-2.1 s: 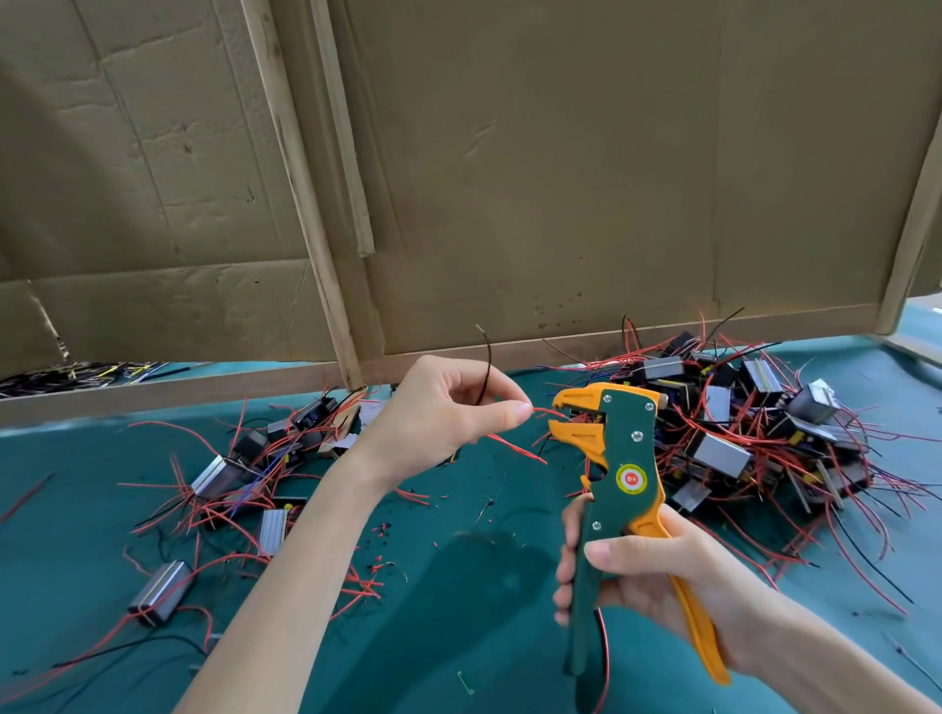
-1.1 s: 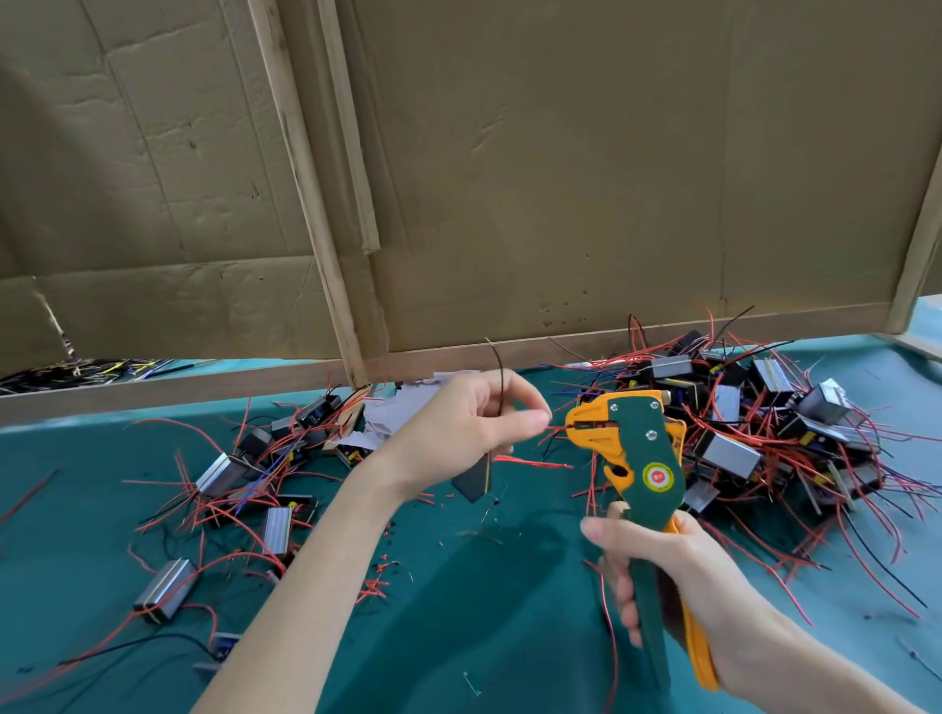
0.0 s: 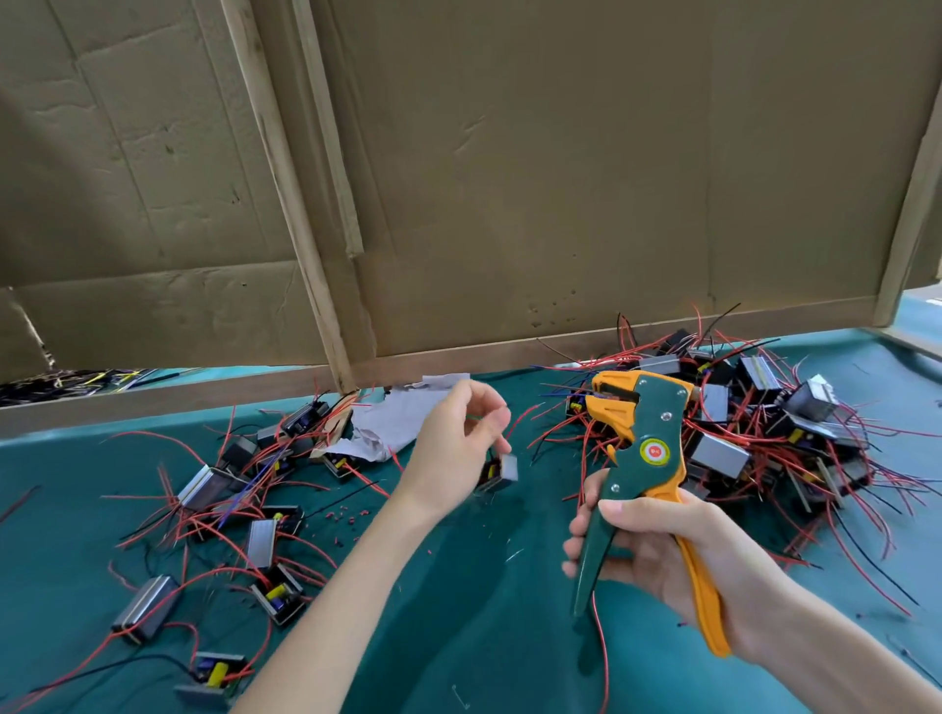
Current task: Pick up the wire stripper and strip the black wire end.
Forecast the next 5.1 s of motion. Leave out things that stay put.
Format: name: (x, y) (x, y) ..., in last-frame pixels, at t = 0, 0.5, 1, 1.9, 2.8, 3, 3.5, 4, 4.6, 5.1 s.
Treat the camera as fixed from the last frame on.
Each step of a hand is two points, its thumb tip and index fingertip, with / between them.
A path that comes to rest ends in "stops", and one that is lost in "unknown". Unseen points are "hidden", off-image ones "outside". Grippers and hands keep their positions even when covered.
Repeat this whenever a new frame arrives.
green and orange wire stripper: (649, 468) (650, 479) (645, 485) (614, 508) (607, 508) (606, 506) (617, 507) (618, 508) (620, 497) (615, 511)
small metal module with red and black wires: (497, 471) (528, 484) (502, 489) hidden hidden hidden hidden hidden hidden hidden
small metal module with red and black wires: (341, 465) (341, 465) (341, 465) (341, 465) (336, 461) (368, 479) (481, 544) (485, 541) (445, 484) (449, 495)
left hand: (501, 411)/(503, 414) (549, 397)/(552, 395) (552, 417)/(554, 409) (506, 357)/(503, 349) (311, 468)/(360, 464) (360, 474)/(366, 474) (410, 514)/(458, 543) (520, 485)/(521, 481) (513, 415)/(517, 424) (530, 436)/(523, 449)
right hand: (594, 526)/(575, 508) (595, 552)/(573, 530) (593, 566)/(576, 545) (557, 581)/(539, 559) (558, 571)/(540, 547) (558, 566)/(539, 545) (566, 552)/(547, 538) (566, 554)/(547, 538) (569, 575)/(553, 552) (568, 594)/(553, 574)

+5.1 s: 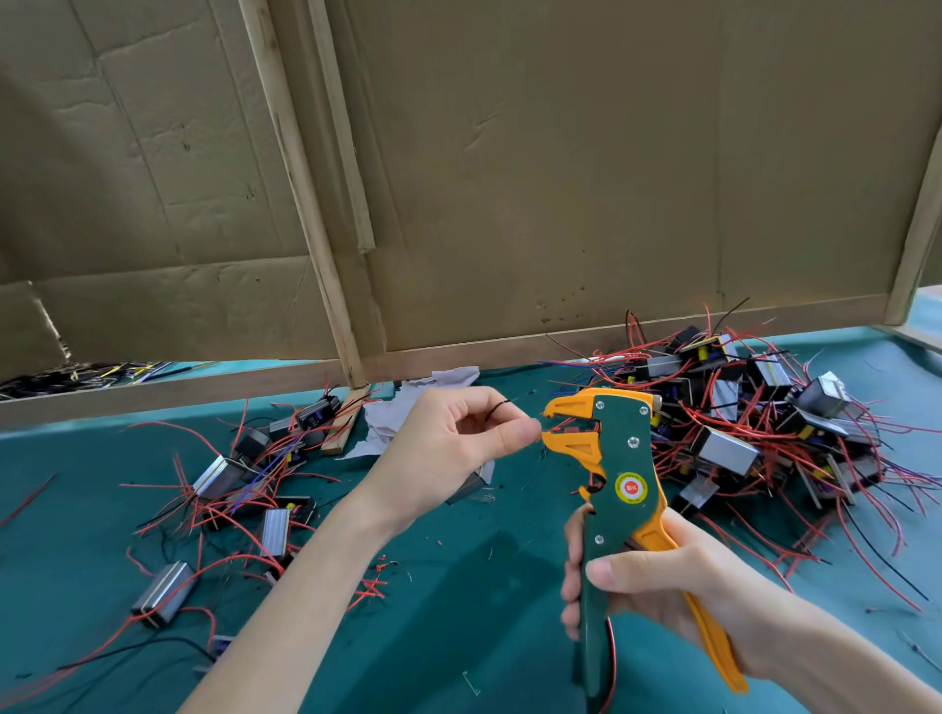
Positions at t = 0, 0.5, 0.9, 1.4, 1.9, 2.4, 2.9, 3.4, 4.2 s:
small metal module with red and black wires: (468, 480) (466, 485) (465, 488) (469, 475) (466, 487) (463, 498) (478, 514) (603, 349) (708, 407)
left hand: (542, 428)/(536, 440) (528, 430)/(540, 458) (527, 429)/(538, 436) (519, 416)/(524, 427) (527, 429)/(532, 440) (526, 432)/(536, 448) (520, 456)/(529, 472) (579, 283)/(590, 261) (362, 417)/(375, 416)
right hand: (580, 583)/(565, 564) (583, 599)/(567, 578) (566, 595)/(594, 596) (566, 579)/(560, 551) (563, 582)/(558, 557) (568, 599)/(576, 583) (557, 605)/(547, 585) (570, 590)/(548, 548) (561, 583)/(547, 553)

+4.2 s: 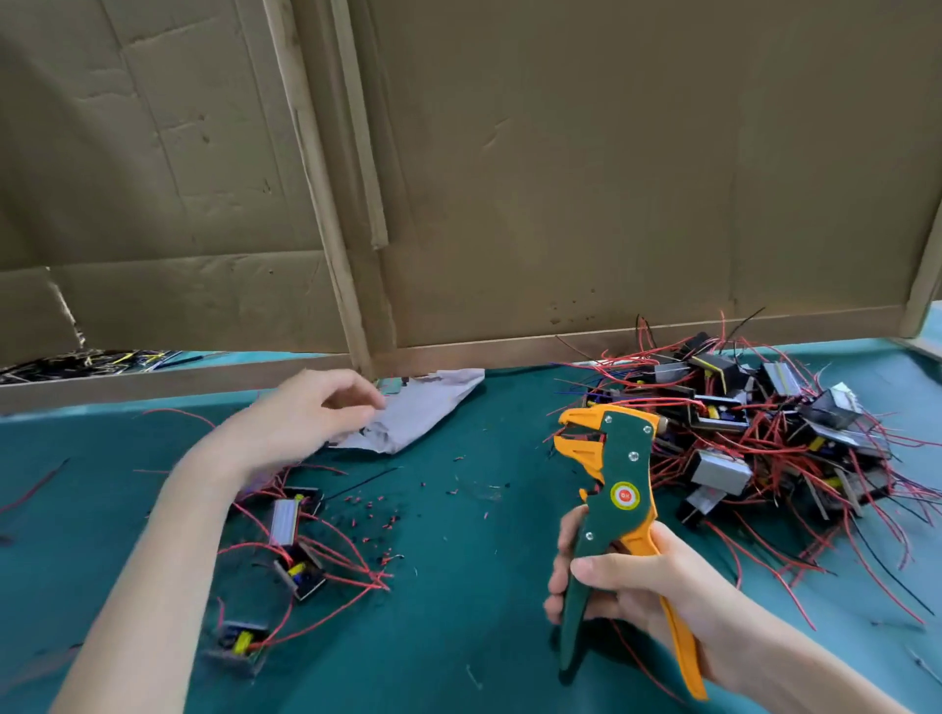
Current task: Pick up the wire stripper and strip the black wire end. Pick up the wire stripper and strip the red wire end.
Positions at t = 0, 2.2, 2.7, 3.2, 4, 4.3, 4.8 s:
green and orange wire stripper: (620, 509) hidden (609, 524) (620, 514) (636, 502) (640, 506) (641, 508)
small metal module with red and black wires: (286, 521) hidden hidden (469, 485) (472, 504) (467, 507) (475, 517)

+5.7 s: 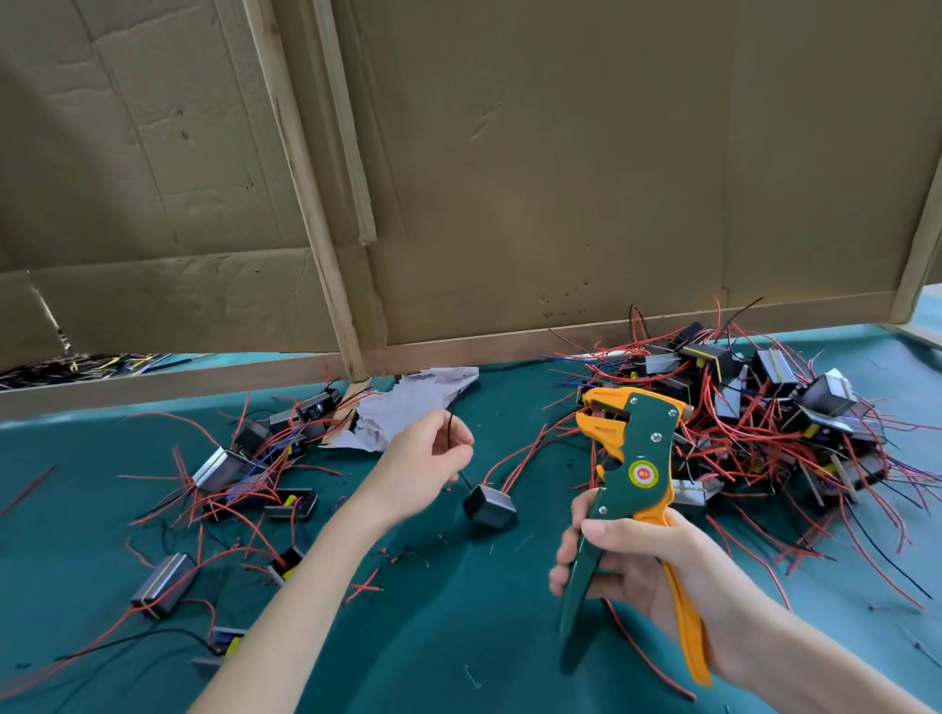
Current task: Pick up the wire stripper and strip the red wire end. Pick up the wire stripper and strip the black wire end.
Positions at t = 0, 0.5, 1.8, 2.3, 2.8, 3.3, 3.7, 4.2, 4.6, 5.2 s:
green and orange wire stripper: (639, 487) (642, 485) (634, 498) (633, 511) (631, 496) (635, 491) (625, 492) stops
small metal module with red and black wires: (490, 508) (498, 512) (484, 503) (469, 504) (480, 466) (743, 333) (751, 338) hidden hidden hidden
small module with red, black and blue wires: hidden hidden hidden hidden hidden hidden hidden hidden (463, 421) (501, 455)
left hand: (466, 445)/(467, 448) (509, 488)/(493, 446) (550, 415)/(550, 424) (543, 430)/(540, 441) (510, 376)/(532, 401) (680, 327)/(707, 278) (383, 412)/(403, 385) (323, 403)/(314, 398) (468, 400)/(467, 404) (519, 423)/(500, 414)
right hand: (579, 543)/(567, 531) (584, 538)/(570, 524) (576, 565)/(569, 553) (569, 571)/(578, 569) (568, 555)/(553, 534) (572, 561)/(552, 525) (570, 541)/(553, 526) stops

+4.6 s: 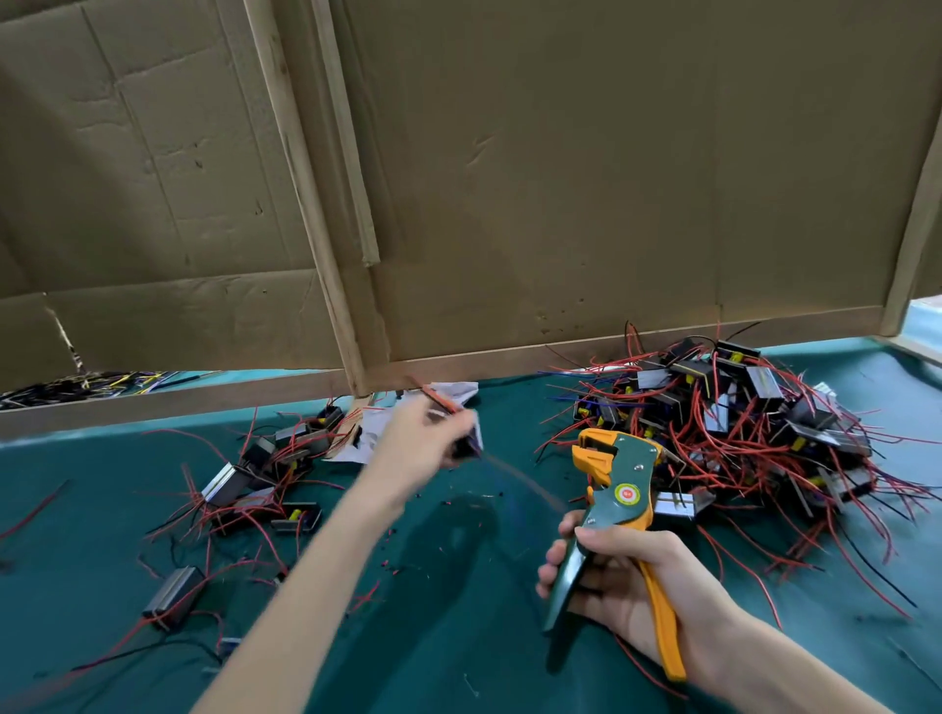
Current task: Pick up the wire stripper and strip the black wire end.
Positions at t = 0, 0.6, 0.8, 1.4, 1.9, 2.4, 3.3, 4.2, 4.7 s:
green and orange wire stripper: (624, 508) (620, 507) (620, 506) (626, 500) (613, 521) (623, 519) (613, 512) (622, 534) (619, 515)
small module with red, black and blue wires: (465, 437) (504, 470) (517, 473) (474, 490) (466, 496) (477, 512) (460, 482) (461, 511) (522, 370)
left hand: (470, 417)/(469, 421) (520, 440)/(500, 431) (534, 438)/(506, 430) (520, 442)/(524, 442) (525, 449)/(525, 461) (522, 468)/(521, 469) (508, 450)/(508, 432) (520, 469)/(528, 466) (504, 325)/(514, 327)
right hand: (569, 556)/(552, 539) (572, 560)/(548, 542) (572, 561)/(546, 540) (577, 566)/(554, 545) (566, 600)/(553, 580) (559, 572)/(595, 611) (568, 582)/(557, 573) (557, 600)/(577, 604) (565, 583)/(546, 556)

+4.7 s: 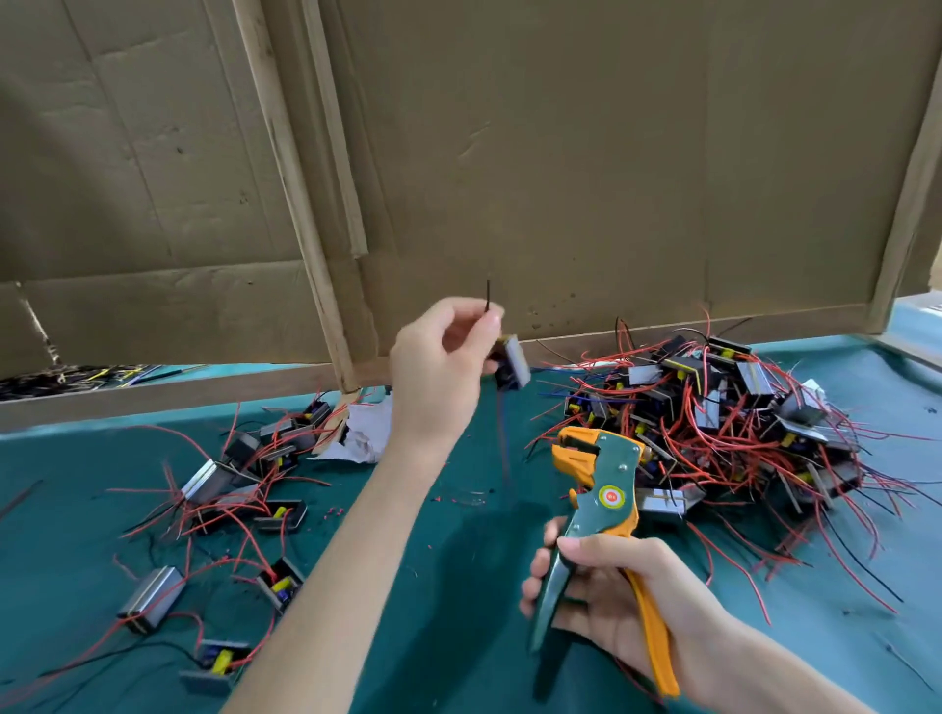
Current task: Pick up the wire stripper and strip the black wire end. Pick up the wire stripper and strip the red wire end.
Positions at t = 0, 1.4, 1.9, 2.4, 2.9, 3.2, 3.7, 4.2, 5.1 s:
green and orange wire stripper: (606, 511) (597, 511) (600, 514) (602, 516) (597, 516) (599, 515) (603, 521) (601, 531) (608, 504)
small module with red, black and blue wires: (509, 364) (678, 348) stops
small metal module with red and black wires: hidden (376, 389) (454, 516) (459, 495) (451, 469) (460, 486) (457, 503) (443, 508) (475, 507)
left hand: (491, 317)/(502, 320) (384, 389)/(378, 360) (468, 462)/(467, 457) (453, 459)/(456, 447) (461, 421)/(456, 420) (486, 423)/(501, 415) (516, 439)/(518, 447) (511, 454)/(517, 464) (502, 462)/(517, 470)
right hand: (551, 581)/(533, 553) (549, 576)/(534, 560) (550, 573)/(534, 560) (547, 578)/(535, 559) (546, 585)/(532, 570) (548, 586)/(533, 571) (550, 596)/(539, 580) (545, 598)/(555, 597) (555, 564)/(548, 557)

